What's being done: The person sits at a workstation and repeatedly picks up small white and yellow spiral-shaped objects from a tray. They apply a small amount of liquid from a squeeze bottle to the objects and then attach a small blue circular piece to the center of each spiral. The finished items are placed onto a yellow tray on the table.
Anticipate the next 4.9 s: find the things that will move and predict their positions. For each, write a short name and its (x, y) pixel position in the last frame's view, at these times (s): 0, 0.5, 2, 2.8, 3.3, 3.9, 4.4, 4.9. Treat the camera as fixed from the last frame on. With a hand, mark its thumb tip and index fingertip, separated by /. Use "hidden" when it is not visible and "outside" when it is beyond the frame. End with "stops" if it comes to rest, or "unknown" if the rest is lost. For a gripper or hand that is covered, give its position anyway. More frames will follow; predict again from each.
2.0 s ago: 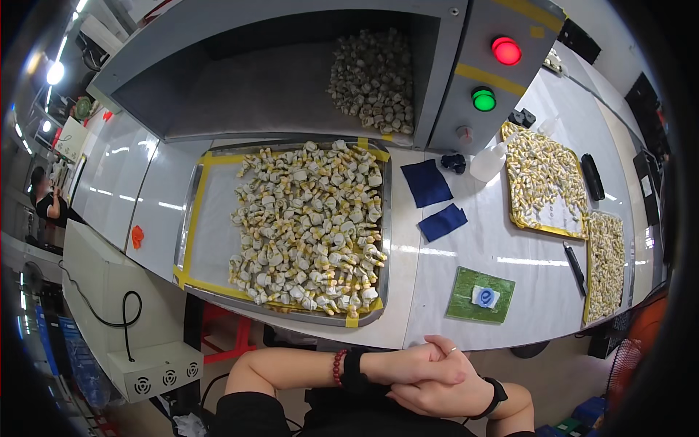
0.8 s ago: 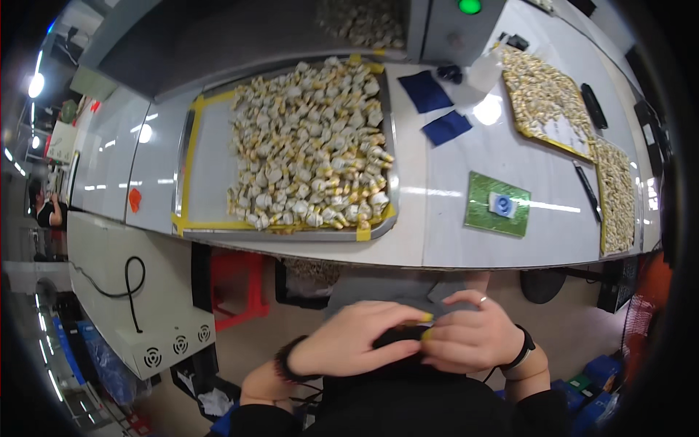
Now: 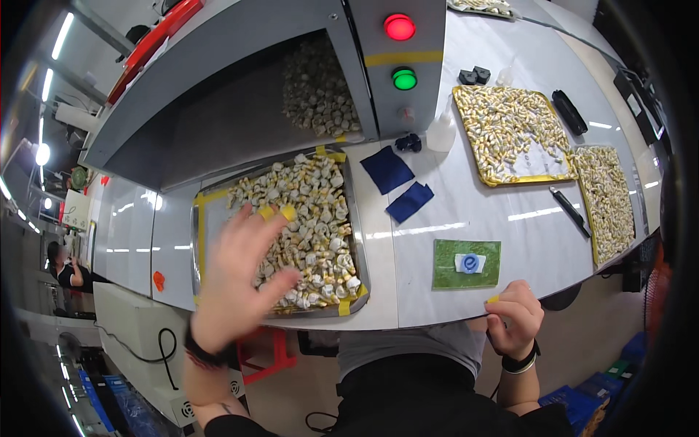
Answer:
white and yellow figurine torso: hidden hidden (406, 316) (435, 327) (436, 333) (410, 314) stops
white and yellow figurine arm: hidden hidden (474, 265) (441, 311) (427, 316) (411, 320) stops
white and yellow figurine arm: hidden hidden hidden hidden hidden hidden (549, 215) (491, 270)
left hand: (300, 270)/(286, 212) (297, 127)/(292, 109) (398, 320)/(413, 302) (425, 308)/(442, 327) (433, 319)/(446, 324) (402, 313)/(417, 305) (401, 317)/(418, 307) (396, 317)/(417, 310)
right hand: (485, 312)/(490, 307) (536, 305)/(541, 295) (490, 272)/(482, 264) (460, 307)/(452, 302) (464, 319)/(457, 300) (599, 187)/(601, 184) (562, 219)/(556, 209) (493, 266)/(489, 259)

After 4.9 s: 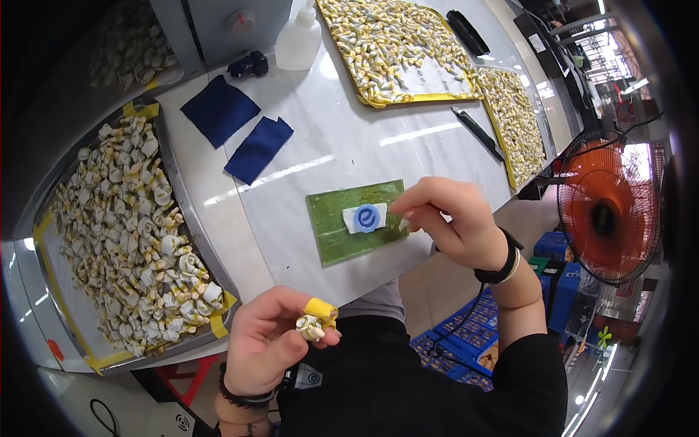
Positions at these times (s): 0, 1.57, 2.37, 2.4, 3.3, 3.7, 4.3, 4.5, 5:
white and yellow figurine torso: (308, 327) (306, 330) (353, 352) (355, 351) (339, 331) (357, 347) hidden hidden hidden
white and yellow figurine arm: (315, 334) (321, 340) (377, 358) (378, 358) (347, 349) (374, 365) hidden hidden hidden
white and yellow figurine arm: (403, 224) (367, 223) (367, 341) (368, 341) (327, 339) (361, 351) hidden hidden hidden
left hand: (295, 341)/(318, 306) (318, 356)/(307, 304) (368, 358)/(343, 341) (369, 358)/(345, 341) (340, 346)/(335, 308) (364, 359)/(355, 334) (90, 160)/(81, 126) (93, 87)/(91, 64) (201, 387)/(221, 362)
right hand: (405, 218)/(398, 210) (390, 226)/(385, 221) (377, 334)/(387, 335) (376, 335)/(388, 335) (384, 339)/(380, 319) (376, 367)/(375, 346) (417, 306)/(422, 282) (431, 300)/(442, 279) (444, 69)/(442, 59)

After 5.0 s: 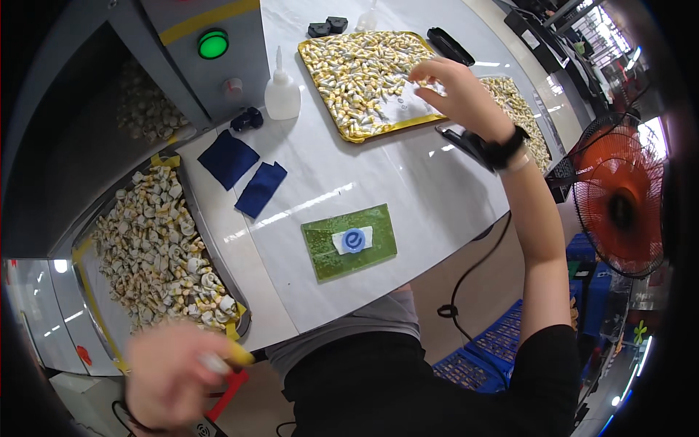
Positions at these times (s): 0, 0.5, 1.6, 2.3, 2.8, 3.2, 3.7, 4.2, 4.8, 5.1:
white and yellow figurine torso: (215, 364) (284, 336) (285, 327) (303, 313) (320, 322) (331, 327) (336, 328) (339, 331) (337, 323) (343, 336)
white and yellow figurine arm: hidden hidden (357, 244) (335, 309) (317, 317) (323, 316) (328, 314) (329, 318) (342, 327) (349, 343)
left hand: (201, 346)/(220, 334) (268, 343)/(308, 324) (265, 338)/(310, 318) (282, 323)/(319, 301) (300, 312)/(331, 319) (312, 305)/(340, 320) (310, 304)/(356, 320) (314, 308)/(364, 317) (337, 339)/(341, 309) (345, 352)/(336, 321)
right hand: (424, 95)/(421, 86) (411, 94)/(402, 85) (382, 246)/(369, 239) (356, 299)/(341, 288) (338, 318)/(333, 310) (344, 311)/(330, 308) (353, 312)/(339, 297) (348, 321)/(341, 305) (361, 322)/(347, 318) (362, 337)/(350, 331)

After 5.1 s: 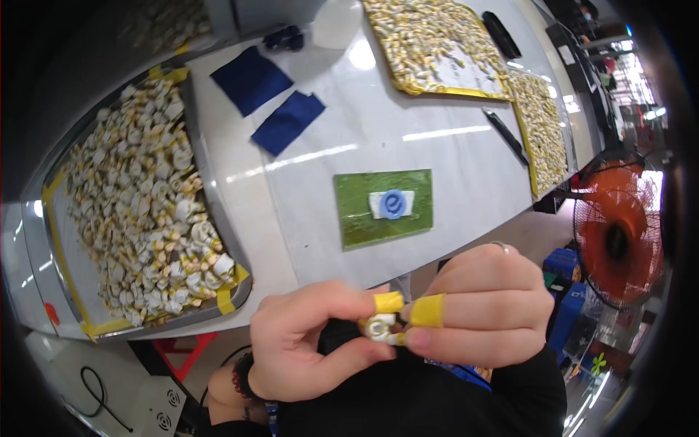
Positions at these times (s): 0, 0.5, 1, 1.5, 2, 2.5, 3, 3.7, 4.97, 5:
white and yellow figurine torso: (379, 327) (350, 324) (344, 327) (341, 339) (346, 336) (364, 344) (369, 349) (369, 334) hidden hidden
white and yellow figurine arm: (396, 339) (367, 332) (364, 336) (362, 348) (370, 344) (389, 350) (392, 357) (388, 349) hidden hidden
white and yellow figurine arm: hidden hidden hidden (399, 208) (400, 213) (389, 332) (385, 339) (386, 329) hidden hidden
left hand: (381, 346)/(372, 307) (360, 346)/(353, 297) (358, 344)/(344, 305) (357, 358)/(336, 318) (370, 360)/(336, 311) (384, 353)/(357, 326) (386, 354)/(363, 330) (386, 337)/(361, 314) (149, 64)/(143, 36) (150, 62)/(143, 32)
right hand: (420, 334)/(415, 329) (543, 122)/(545, 112) (527, 133)/(524, 120) (427, 216)/(414, 203) (418, 226)/(414, 219) (407, 322)/(408, 319) (398, 332)/(404, 325) (396, 327)/(401, 322) (432, 290)/(442, 267) (442, 284)/(453, 263)

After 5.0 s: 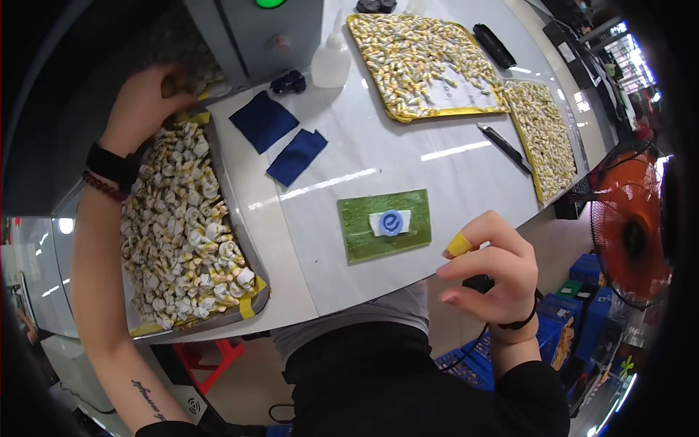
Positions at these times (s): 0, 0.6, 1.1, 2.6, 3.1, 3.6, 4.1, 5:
white and yellow figurine torso: hidden (289, 381) (316, 357) (366, 342) (370, 312) (369, 321) (339, 346) (309, 348)
white and yellow figurine arm: hidden hidden (405, 230) (362, 326) (379, 309) (378, 328) (353, 357) (318, 362)
left hand: (182, 100)/(173, 72) (300, 398)/(298, 365) (324, 379)/(310, 325) (348, 332)/(380, 335) (378, 335)/(372, 292) (374, 337)/(357, 311) (346, 367)/(351, 329) (316, 373)/(316, 328)
right hand: (436, 291)/(442, 271) (485, 89)/(485, 82) (434, 228)/(417, 226) (388, 327)/(380, 315) (398, 302)/(384, 288) (399, 320)/(390, 315) (551, 117)/(552, 112) (553, 132)/(549, 126)

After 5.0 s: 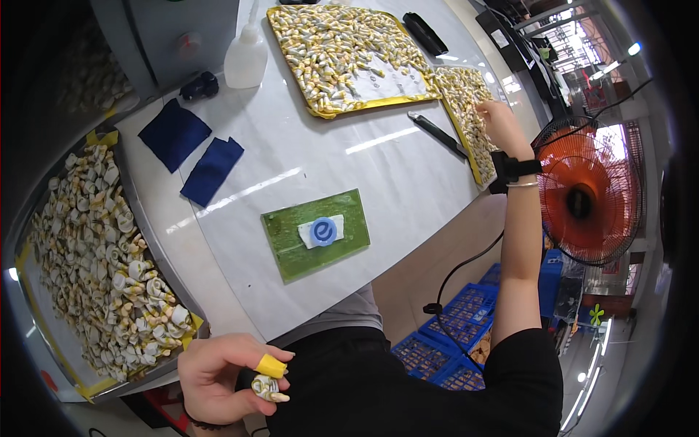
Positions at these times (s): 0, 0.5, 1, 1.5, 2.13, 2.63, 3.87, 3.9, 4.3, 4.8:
white and yellow figurine torso: (264, 386) (283, 385) (280, 362) (315, 366) (323, 363) (310, 352) hidden hidden hidden hidden
white and yellow figurine arm: (278, 398) (304, 395) (302, 365) (339, 368) (346, 367) (322, 367) hidden hidden hidden hidden
white and yellow figurine arm: hidden (365, 228) (329, 240) (328, 350) (330, 351) (303, 365) hidden hidden hidden hidden
white and yellow figurine torso: hidden hidden hidden hidden hidden hidden hidden hidden (314, 427) (277, 366)
white and yellow figurine arm: hidden hidden hidden hidden hidden hidden hidden hidden (374, 76) (335, 248)
left hand: (281, 410)/(266, 362) (304, 417)/(278, 355) (311, 373)/(273, 342) (337, 370)/(310, 353) (339, 368)/(309, 355) (322, 364)/(302, 334) (81, 110)/(70, 88) (81, 114)/(70, 94) outside/(323, 407) (269, 371)/(281, 341)
right hand: (485, 113)/(480, 108) (381, 217)/(377, 212) (353, 243)/(345, 240) (342, 343)/(341, 340) (335, 347)/(352, 345) (343, 350)/(332, 336) (424, 233)/(430, 215) (432, 207)/(437, 189) (385, 69)/(384, 60) (360, 240)/(348, 237)

